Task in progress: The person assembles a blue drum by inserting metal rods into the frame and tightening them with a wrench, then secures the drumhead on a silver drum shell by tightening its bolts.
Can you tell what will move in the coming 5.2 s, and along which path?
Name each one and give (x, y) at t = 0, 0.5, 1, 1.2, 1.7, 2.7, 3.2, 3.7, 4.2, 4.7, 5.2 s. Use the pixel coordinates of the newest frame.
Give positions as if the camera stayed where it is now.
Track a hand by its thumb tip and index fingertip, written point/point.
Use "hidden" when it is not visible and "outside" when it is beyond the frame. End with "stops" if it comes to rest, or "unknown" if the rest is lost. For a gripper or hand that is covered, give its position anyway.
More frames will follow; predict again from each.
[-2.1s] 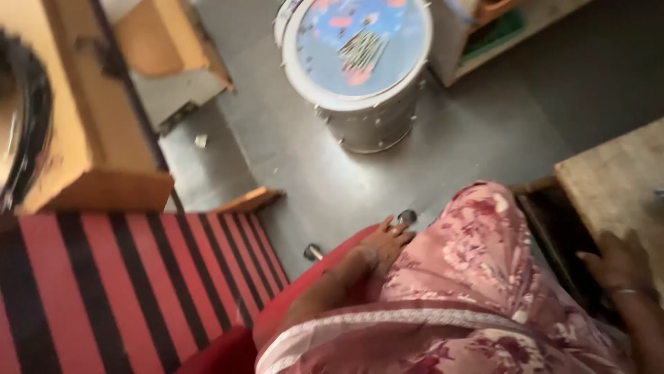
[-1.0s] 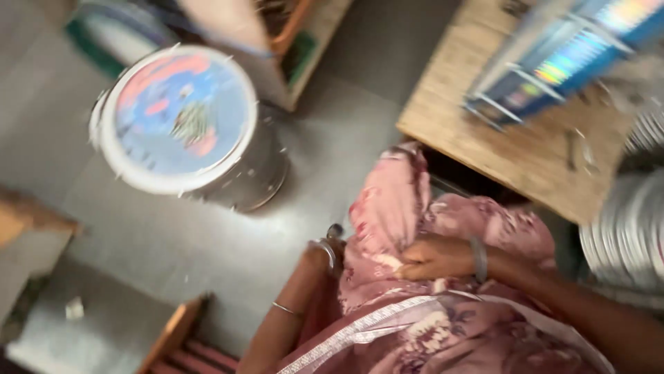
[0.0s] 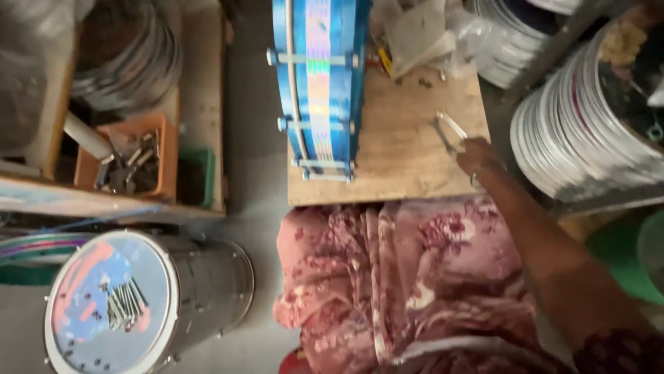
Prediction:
blue drum with holographic stripe: (320, 78) (320, 78) (333, 88) (332, 85) (345, 79) (406, 88) (418, 94) (420, 102) (406, 93) (404, 92) (399, 89)
shiny silver open-ended wrench: (452, 127) (441, 131) (443, 152) (458, 150) (499, 53) (358, 39) (413, 26) (435, 21) (338, 97) (278, 146) (412, 8)
left hand: (210, 169)/(183, 101) (234, 112)/(221, 13) outside outside outside outside/(330, 4) (352, 28)/(329, 17) (342, 50)/(324, 32) (327, 40)/(317, 25) (329, 39)/(323, 25) (330, 47)/(329, 34)
right hand: (461, 155)/(463, 144) (456, 153)/(459, 149) (448, 170)/(464, 164) (461, 167)/(467, 165) (514, 65)/(519, 57) (430, 11)/(437, 17) outside outside (419, 61)/(400, 102) (373, 107)/(388, 83) outside

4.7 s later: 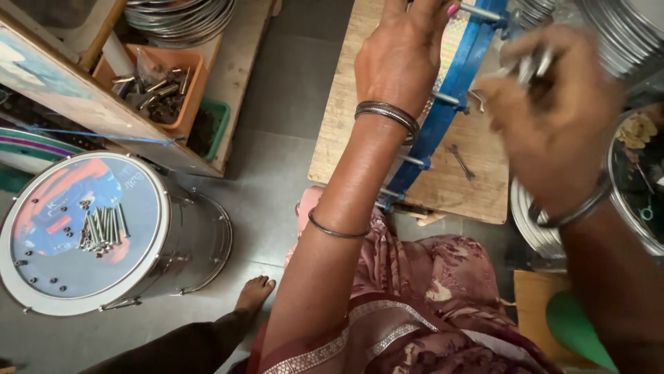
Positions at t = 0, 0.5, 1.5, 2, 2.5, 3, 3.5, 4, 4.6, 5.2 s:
blue drum with holographic stripe: (438, 99) (447, 90) (448, 56) (458, 54) (457, 37) (454, 39) (457, 31) (468, 12) (472, 22) (483, 10)
shiny silver open-ended wrench: (524, 57) outside (515, 79) outside (495, 75) (487, 73) outside (487, 14) (507, 43) (589, 19)
left hand: (449, 7)/outside (454, 13)/outside (451, 1)/outside (460, 5)/outside (454, 3)/outside outside outside outside outside (443, 21)/outside
right hand: (497, 80)/(520, 59) outside (479, 121)/(504, 79) outside (519, 59)/(494, 88) (494, 83)/(472, 101) outside outside/(483, 15) (495, 58)/(498, 75) (555, 23)/(555, 25)

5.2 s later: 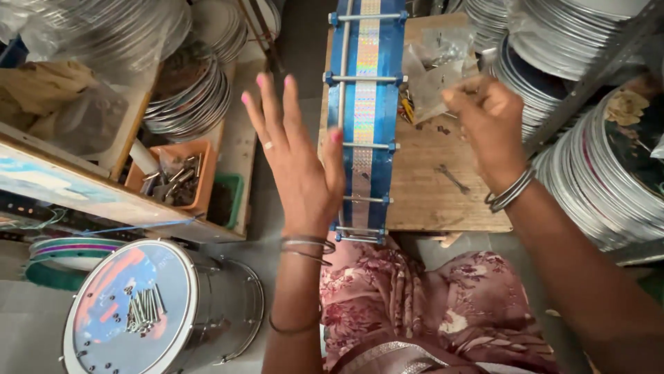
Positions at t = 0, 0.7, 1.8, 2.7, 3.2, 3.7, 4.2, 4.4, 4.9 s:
blue drum with holographic stripe: (363, 114) (381, 109) (367, 131) (361, 151) (357, 151) (355, 159) (355, 159) (357, 164) (354, 168)
shiny silver open-ended wrench: (472, 88) (455, 84) (433, 138) (419, 13) (404, 17) (393, 19) (427, 12) (417, 16) (403, 16)
left hand: (337, 126)/(290, 82) (364, 101)/(339, 85) (368, 26)/outside (356, 94)/(338, 58) (346, 54)/(299, 12) (353, 55)/(335, 31) (354, 66)/(337, 39) (357, 74)/(339, 44) (350, 79)/(333, 51)
right hand: (447, 96)/(449, 96) (423, 85)/(424, 82) (410, 142)/(405, 135) (401, 21)/(407, 35) (403, 20)/(402, 41) (389, 25)/(401, 49) (409, 15)/(403, 21) (396, 21)/(398, 33) (391, 18)/(399, 45)

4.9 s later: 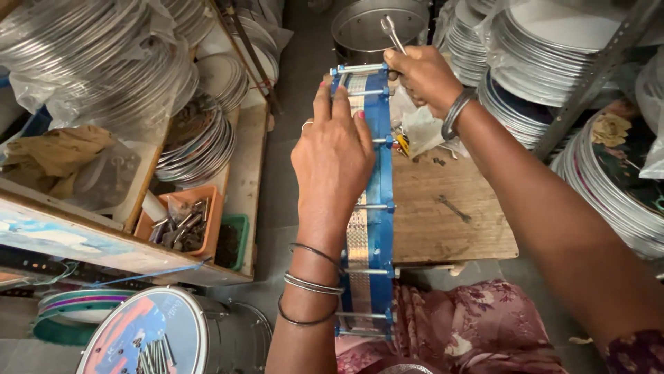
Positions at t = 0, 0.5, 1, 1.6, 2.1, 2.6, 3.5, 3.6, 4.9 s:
blue drum with holographic stripe: (365, 199) (365, 193) (364, 193) (361, 194) (393, 178) (373, 148) (368, 167) (365, 164) (357, 156)
shiny silver open-ended wrench: (400, 50) (399, 48) (408, 26) (362, 73) (370, 55) (382, 146) (411, 183) (425, 126) (416, 88)
left hand: (357, 114)/(339, 88) (358, 115)/(337, 84) (358, 117)/(337, 86) (420, 346)/(296, 281) (451, 323)/(370, 274) (401, 259)/(362, 242) (351, 78)/(330, 42) (353, 94)/(349, 57) (332, 107)/(333, 69)
right hand: (389, 52)/(398, 76) (391, 51)/(401, 75) (384, 32)/(394, 41) (362, 77)/(367, 78) (367, 63)/(370, 63) (381, 137)/(381, 131) (388, 161)/(376, 156) (420, 118)/(407, 114) (395, 86)/(396, 74)

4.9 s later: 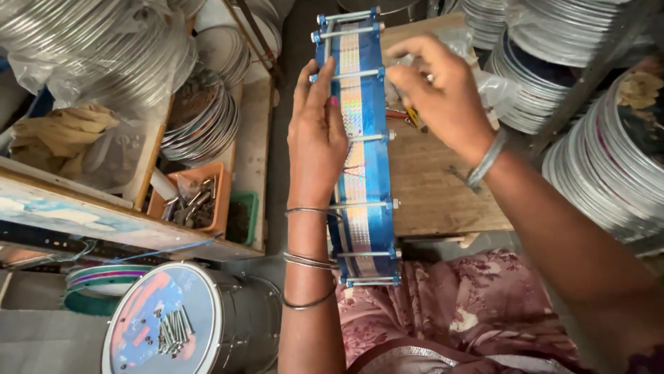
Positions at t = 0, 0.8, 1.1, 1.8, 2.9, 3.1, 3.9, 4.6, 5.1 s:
blue drum with holographic stripe: (356, 151) (357, 150) (356, 153) (359, 160) (357, 176) (359, 176) (354, 175) (366, 152) (385, 151)
left hand: (329, 101)/(328, 62) (332, 109)/(329, 69) (332, 109)/(329, 69) (336, 115)/(333, 74) (333, 163)/(331, 123) (337, 160)/(332, 119) (345, 230)/(285, 184) (421, 277)/(360, 257) (410, 289)/(381, 260)
right hand: (392, 77)/(394, 63) (388, 74)/(392, 76) (408, 44)/(400, 64) (387, 36)/(392, 39) (379, 34)/(386, 40) (382, 36)/(385, 43) (349, 53)/(347, 51) (352, 64)/(353, 67) (395, 97)/(375, 87)

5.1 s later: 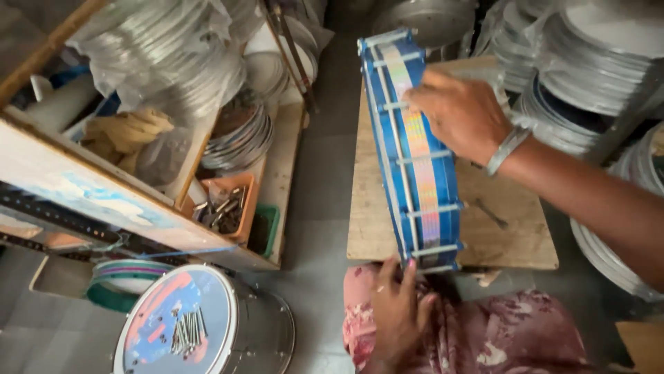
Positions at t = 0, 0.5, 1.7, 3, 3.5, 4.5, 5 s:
blue drum with holographic stripe: (413, 154) (400, 172) (394, 169) (392, 167) (398, 163) (396, 168) (397, 170)
shiny silver open-ended wrench: hidden hidden (425, 120) (435, 132) (433, 106) (428, 103) (428, 101)
left hand: (428, 292)/(401, 261) (372, 66)/(356, 40) (379, 56)/(369, 70) (377, 61)/(369, 69) (386, 70)/(378, 68) (386, 95)/(379, 83) (388, 99)/(379, 85)
right hand: (425, 105)/(407, 95) (409, 150)/(393, 137) (413, 88)/(418, 95) (414, 79)/(414, 99) (409, 61)/(409, 62) (404, 51)/(397, 58) (403, 54)/(402, 62)

